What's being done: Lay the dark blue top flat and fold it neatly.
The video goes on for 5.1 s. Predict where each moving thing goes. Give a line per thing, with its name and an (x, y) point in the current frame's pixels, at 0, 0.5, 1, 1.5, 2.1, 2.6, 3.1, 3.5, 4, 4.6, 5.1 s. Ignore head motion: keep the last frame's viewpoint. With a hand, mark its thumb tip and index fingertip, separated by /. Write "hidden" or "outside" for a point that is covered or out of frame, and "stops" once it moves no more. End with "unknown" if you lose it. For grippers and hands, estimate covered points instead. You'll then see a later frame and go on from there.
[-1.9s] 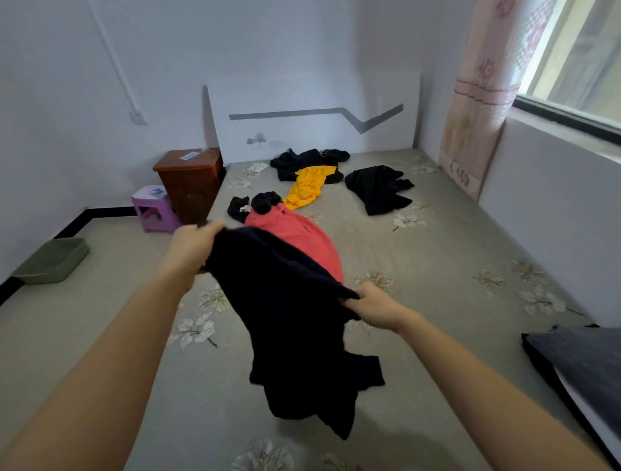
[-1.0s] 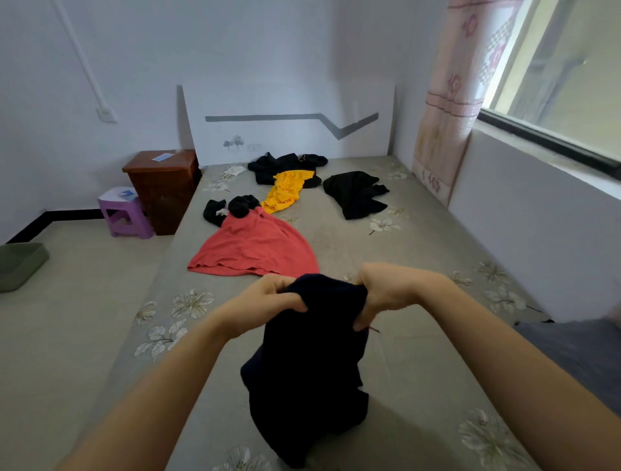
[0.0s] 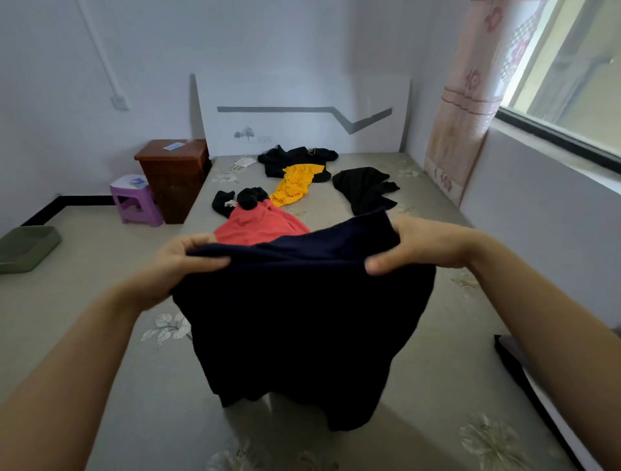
dark blue long-sleeved top: (301, 325) (304, 295) (301, 235) (301, 358) (305, 370) (304, 377) (300, 383) (302, 382) (305, 381) (309, 375) (304, 376)
left hand: (232, 273)/(233, 263) (203, 218)/(203, 223) (195, 232)/(189, 229) (221, 467)/(223, 462) outside/(270, 457) outside/(316, 469) (379, 449)/(365, 422) (392, 453)/(389, 426) (313, 407)/(320, 398) (298, 325)/(293, 321) (288, 331)/(263, 316)
right hand: (364, 270)/(352, 256) (379, 214)/(381, 222) (407, 220)/(424, 229) (389, 434)/(388, 430) outside/(337, 467) (374, 443)/(370, 439) (401, 369)/(403, 363) (405, 330)/(399, 329) (339, 396)/(335, 376) stops

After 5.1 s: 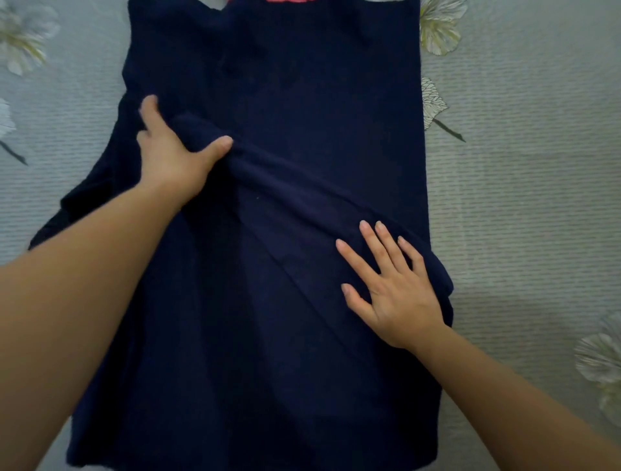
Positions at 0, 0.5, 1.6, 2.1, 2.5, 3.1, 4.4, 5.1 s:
dark blue long-sleeved top: (277, 233) (294, 231) (206, 249) outside (244, 261) (241, 258) (258, 250) (256, 287)
left hand: (230, 139)/(161, 96) (29, 222)/outside (9, 233)/(47, 250) outside (164, 348)/(148, 283) (193, 374)/(211, 327) (87, 418)/(71, 413) outside
right hand: (347, 282)/(344, 238) (205, 296)/(209, 245) (156, 314)/(167, 265) (148, 270)/(159, 247) (252, 217)/(276, 225) (364, 175)/(359, 169) (342, 418)/(353, 410) outside

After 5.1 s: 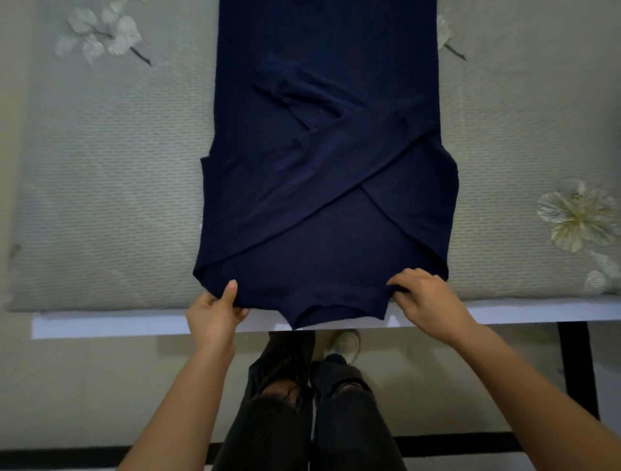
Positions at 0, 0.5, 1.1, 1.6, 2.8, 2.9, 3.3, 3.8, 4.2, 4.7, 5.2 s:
dark blue long-sleeved top: (328, 136) (332, 100) (325, 27) (334, 56) (341, 128) (341, 131) (343, 125) (331, 136) (331, 136) (315, 135) (266, 150)
left hand: (233, 281)/(236, 286) (224, 202)/(222, 221) (269, 8)/outside (235, 102)/(216, 111) (248, 51)/(249, 59) (261, 63)/(247, 67) (263, 54)/(249, 49) (333, 121)/(312, 101) (464, 209)/(432, 179) (416, 169)/(423, 152) (225, 199)/(224, 183)
right hand: (395, 290)/(386, 284) (417, 194)/(411, 189) (381, 11)/outside (427, 116)/(442, 120) (392, 68)/(393, 72) (391, 72)/(391, 74) (383, 69)/(386, 65) (379, 111)/(373, 87) (427, 86)/(440, 90) (401, 92)/(426, 63) (233, 63)/outside

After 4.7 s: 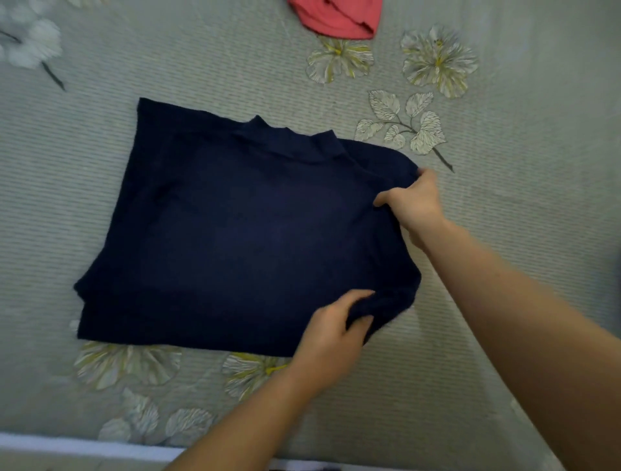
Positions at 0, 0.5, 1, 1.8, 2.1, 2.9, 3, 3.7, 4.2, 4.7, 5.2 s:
dark blue long-sleeved top: (252, 238) (178, 247) (180, 237) (174, 295) (185, 290) (202, 278) (206, 281) (182, 285) (190, 339) outside outside
left hand: (369, 311)/(383, 291) (93, 319)/(97, 296) (122, 315)/(105, 309) (25, 309)/(21, 311) (48, 291)/(43, 290) (109, 284)/(82, 256) (107, 280)/(76, 249) (81, 307)/(15, 295) (55, 349)/(49, 338) outside outside
right hand: (374, 199)/(411, 168) (140, 139)/(177, 53) (250, 207)/(256, 220) (264, 227)/(283, 237) (289, 231)/(299, 240) (278, 164)/(281, 190) (270, 166)/(287, 157) (271, 229)/(311, 203) (309, 323)/(319, 314) outside outside

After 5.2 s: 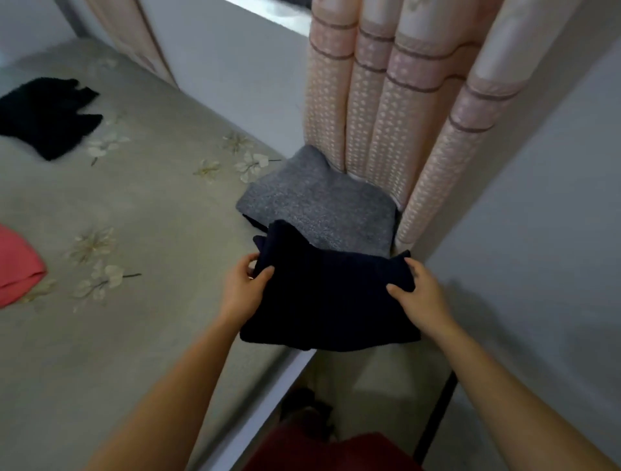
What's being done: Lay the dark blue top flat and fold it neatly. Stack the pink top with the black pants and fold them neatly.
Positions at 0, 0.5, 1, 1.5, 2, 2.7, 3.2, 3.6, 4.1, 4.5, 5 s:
dark blue long-sleeved top: (332, 296) (323, 190) (323, 189) (312, 198) stops
left hand: (271, 267)/(265, 255) (284, 140)/(286, 135) (303, 174)/(302, 161) (295, 201)/(289, 184) (289, 262)/(275, 244) outside unknown
right hand: (387, 284)/(402, 258) (378, 191)/(396, 183) (334, 200)/(350, 185) (322, 228)/(328, 214) (326, 246)/(332, 230) outside outside unknown

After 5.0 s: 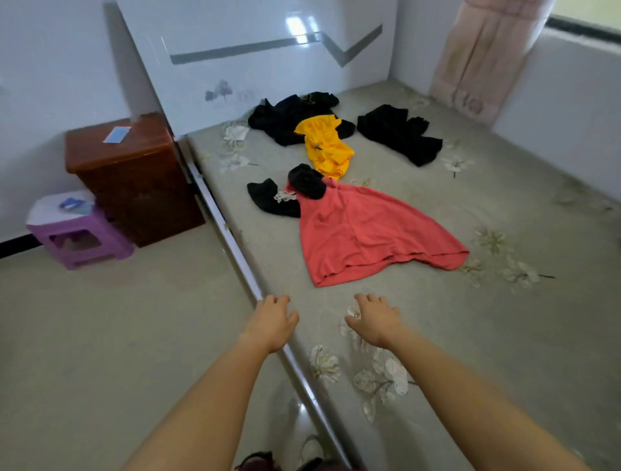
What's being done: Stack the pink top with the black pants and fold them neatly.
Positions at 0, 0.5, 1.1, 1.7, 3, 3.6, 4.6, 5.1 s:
pink top with black sleeves and lace collar: (364, 231) (364, 231) (364, 231) (356, 200) (461, 227) (505, 252) (460, 249) (461, 239)
left hand: (294, 309)/(287, 295) (265, 214)/(263, 212) (293, 187)/(305, 167) (294, 137)/(295, 143) (553, 55)/(545, 75) (476, 106)/(475, 102) (572, 84)/(577, 82) (436, 108)/(444, 114)
right hand: (346, 316)/(358, 295) (310, 230)/(323, 228) (300, 206)/(318, 202) (371, 163)/(366, 157) (496, 164)/(490, 163) outside (502, 178)/(513, 189) (595, 188)/(590, 187)

